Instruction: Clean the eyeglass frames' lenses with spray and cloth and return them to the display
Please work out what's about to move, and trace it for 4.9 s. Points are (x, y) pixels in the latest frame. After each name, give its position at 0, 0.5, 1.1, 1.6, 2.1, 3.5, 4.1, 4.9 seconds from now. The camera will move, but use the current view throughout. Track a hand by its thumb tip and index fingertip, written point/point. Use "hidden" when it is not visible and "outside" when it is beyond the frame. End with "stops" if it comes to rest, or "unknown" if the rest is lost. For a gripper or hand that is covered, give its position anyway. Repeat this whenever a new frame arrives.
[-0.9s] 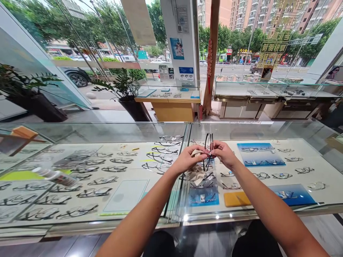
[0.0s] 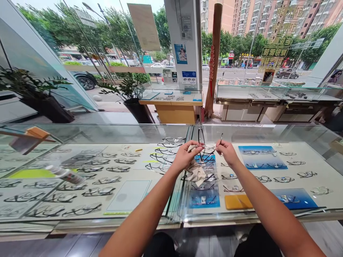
left hand: (202, 148)/(199, 147) (208, 153)/(205, 153) (201, 145)/(197, 146) (204, 149)/(201, 148) (203, 146)/(199, 147) (207, 153)/(205, 152) (206, 152)/(205, 151) (204, 150)/(203, 149)
right hand: (215, 147)/(219, 150) (214, 144)/(214, 148) (215, 148)/(218, 150) (211, 152)/(214, 155) (206, 152)/(202, 146) (208, 153)/(211, 156) (208, 154)/(210, 157) (205, 152)/(206, 155)

